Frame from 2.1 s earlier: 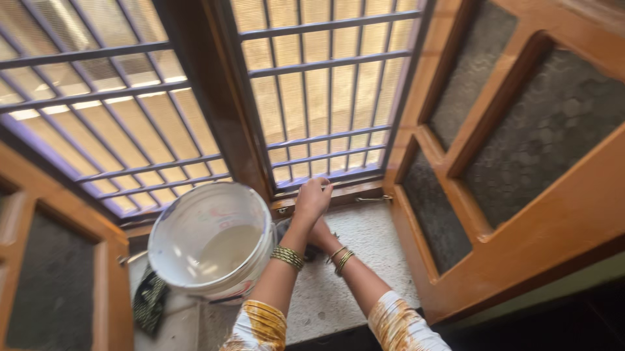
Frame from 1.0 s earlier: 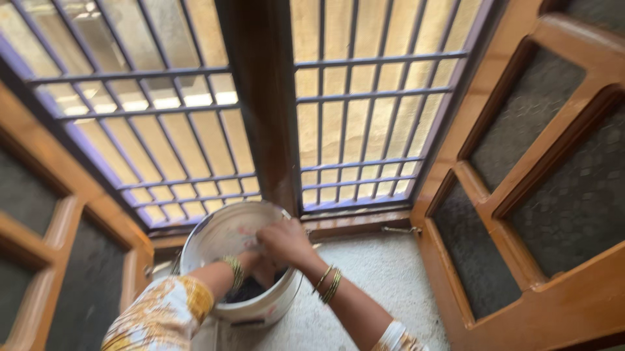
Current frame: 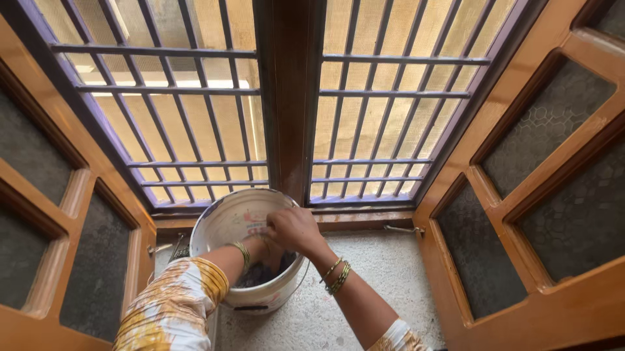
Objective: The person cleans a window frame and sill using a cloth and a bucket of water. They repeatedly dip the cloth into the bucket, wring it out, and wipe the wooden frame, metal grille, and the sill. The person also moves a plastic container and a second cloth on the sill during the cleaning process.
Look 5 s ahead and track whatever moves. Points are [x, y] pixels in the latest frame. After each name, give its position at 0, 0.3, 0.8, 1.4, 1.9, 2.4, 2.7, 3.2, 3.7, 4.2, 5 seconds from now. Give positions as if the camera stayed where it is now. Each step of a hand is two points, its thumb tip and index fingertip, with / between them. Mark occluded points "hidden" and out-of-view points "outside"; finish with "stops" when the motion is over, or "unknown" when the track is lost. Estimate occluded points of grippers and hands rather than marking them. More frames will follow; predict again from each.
dark grey cloth: [266, 270] [260, 239] [259, 258] [273, 263] [261, 262] [268, 264] [267, 264] [268, 262] [258, 262] [253, 207] [254, 200]
left hand: [278, 270]/[280, 257] [266, 212]/[264, 214] [239, 234]/[235, 234] [240, 230]/[233, 220] [244, 211]/[225, 211] [245, 219]/[228, 219] [243, 213]/[229, 221] [242, 220]/[227, 218] [238, 215]/[230, 219] [222, 197]/[259, 209] [237, 190]/[247, 192]
right hand: [262, 232]/[274, 230] [274, 216]/[262, 200] [245, 235]/[238, 226] [266, 272]/[248, 269] [257, 261]/[244, 256] [262, 256]/[255, 252] [262, 269]/[249, 267] [265, 270]/[253, 261] [245, 267]/[247, 259] [258, 165]/[250, 169] [237, 185]/[243, 196]

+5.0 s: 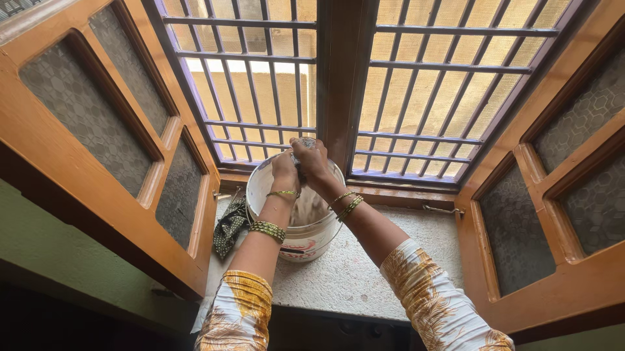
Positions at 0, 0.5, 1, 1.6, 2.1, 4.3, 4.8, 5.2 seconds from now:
dark grey cloth: [304, 156] [292, 155] [296, 151] [312, 166] outside hidden [392, 36] [389, 58]
left hand: [290, 147]/[298, 151] [274, 139]/[295, 142] [280, 142]/[290, 149] [275, 144]/[288, 156] [319, 175]/[314, 178] [356, 45]/[329, 0] stops
right hand: [293, 138]/[296, 149] [274, 142]/[280, 153] [287, 137]/[286, 147] [311, 165]/[316, 154] outside unknown

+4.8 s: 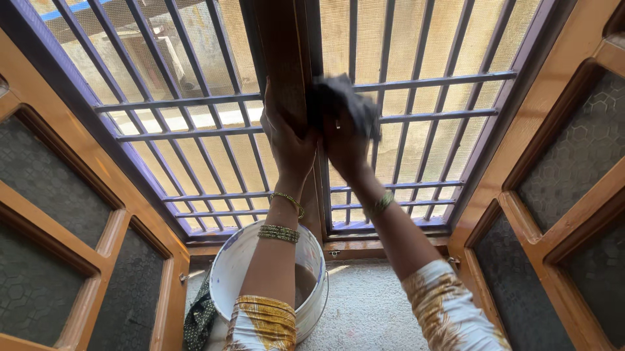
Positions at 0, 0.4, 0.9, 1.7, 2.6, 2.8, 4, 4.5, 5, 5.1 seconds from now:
dark grey cloth: [346, 103] [347, 123] [352, 102] [359, 86] [446, 107] [384, 160] [363, 152] [376, 160] [377, 185] [344, 173]
right hand: [321, 112]/[327, 93] [319, 126]/[322, 115] [315, 129]/[326, 105] [331, 83]/[343, 60] [422, 105]/[474, 98] [369, 163]/[389, 158] [339, 174]/[347, 154] [361, 164]/[381, 153] [352, 184]/[363, 176] [334, 174]/[345, 167]

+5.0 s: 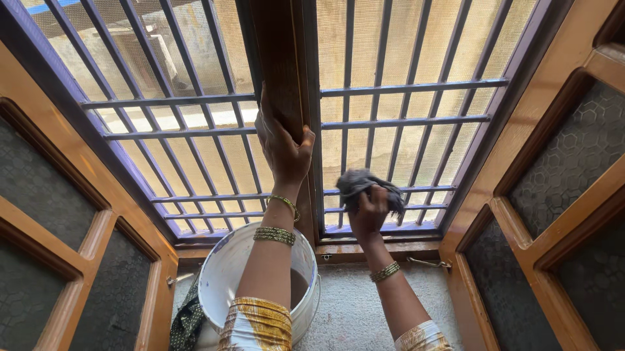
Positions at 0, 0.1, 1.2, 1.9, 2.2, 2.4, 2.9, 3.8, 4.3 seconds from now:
dark grey cloth: [369, 191] [337, 178] [353, 226] [431, 157] [457, 157] [449, 171] [454, 162] [377, 199] [367, 231]
left hand: [305, 131]/[266, 90] [305, 132]/[268, 91] [303, 126]/[267, 99] [306, 126]/[269, 99] [308, 127]/[272, 102] [306, 127]/[271, 102] [307, 126]/[272, 101] [305, 125]/[272, 101] [302, 126]/[292, 98]
right hand: [345, 189]/[356, 181] [327, 179]/[338, 172] [360, 221]/[362, 216] [427, 154]/[433, 157] [432, 157]/[451, 148] [428, 177]/[432, 171] [452, 158]/[454, 149] [360, 191]/[364, 186] [362, 233]/[364, 226]

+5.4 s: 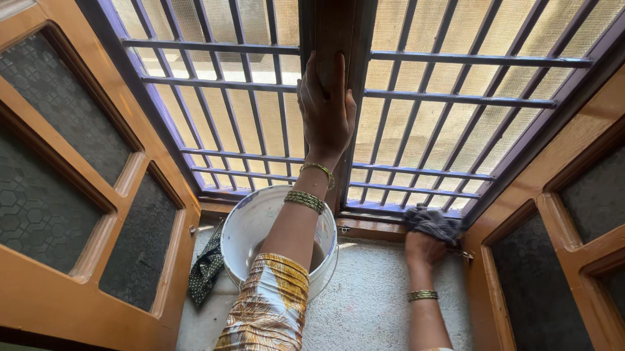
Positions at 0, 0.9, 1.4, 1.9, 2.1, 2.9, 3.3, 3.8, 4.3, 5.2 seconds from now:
dark grey cloth: [433, 224] [371, 142] [384, 137] [337, 174] [354, 188] [363, 267] [360, 267] [359, 268] [374, 257] [379, 311]
left hand: [346, 89]/[341, 56] [348, 95]/[341, 56] [351, 100]/[343, 54] [293, 147]/[296, 131] [309, 162]/[305, 145] [348, 226]/[327, 197] [344, 223]/[326, 195] [345, 224]/[328, 195] [368, 231]/[356, 203] [376, 281]/[369, 257]
right hand: [416, 216]/[422, 214] [349, 156]/[348, 151] [359, 132]/[368, 121] [324, 178]/[338, 152] [337, 191]/[344, 174] [365, 241]/[368, 233] [342, 227]/[347, 220] [362, 216]/[360, 215] [394, 215]/[388, 210] [376, 270]/[385, 255]

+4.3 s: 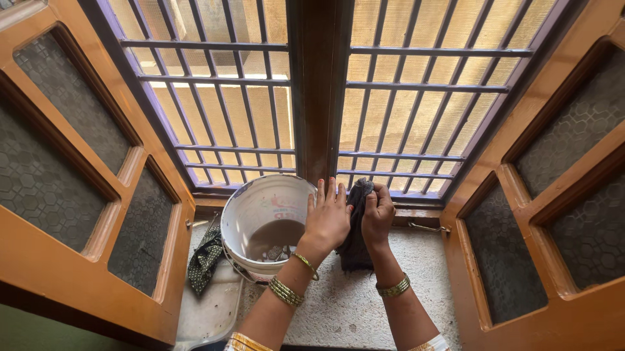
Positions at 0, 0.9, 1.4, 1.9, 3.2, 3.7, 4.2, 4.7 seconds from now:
dark grey cloth: [357, 230] [365, 283] [366, 277] [365, 258] [386, 271] [409, 276] [392, 266] [413, 284]
left hand: [350, 207]/[339, 183] [361, 254]/[354, 234] [357, 260]/[343, 245] [354, 258]/[336, 242] [353, 264]/[341, 250] [354, 263]/[340, 251] [352, 262]/[337, 249] [357, 264]/[341, 250]
right hand: [372, 191]/[367, 188] [360, 246]/[368, 233] [355, 253]/[362, 235] [341, 253]/[344, 235] [363, 262]/[369, 246] [387, 258]/[394, 245] [380, 253]/[379, 242] [401, 265]/[407, 251]

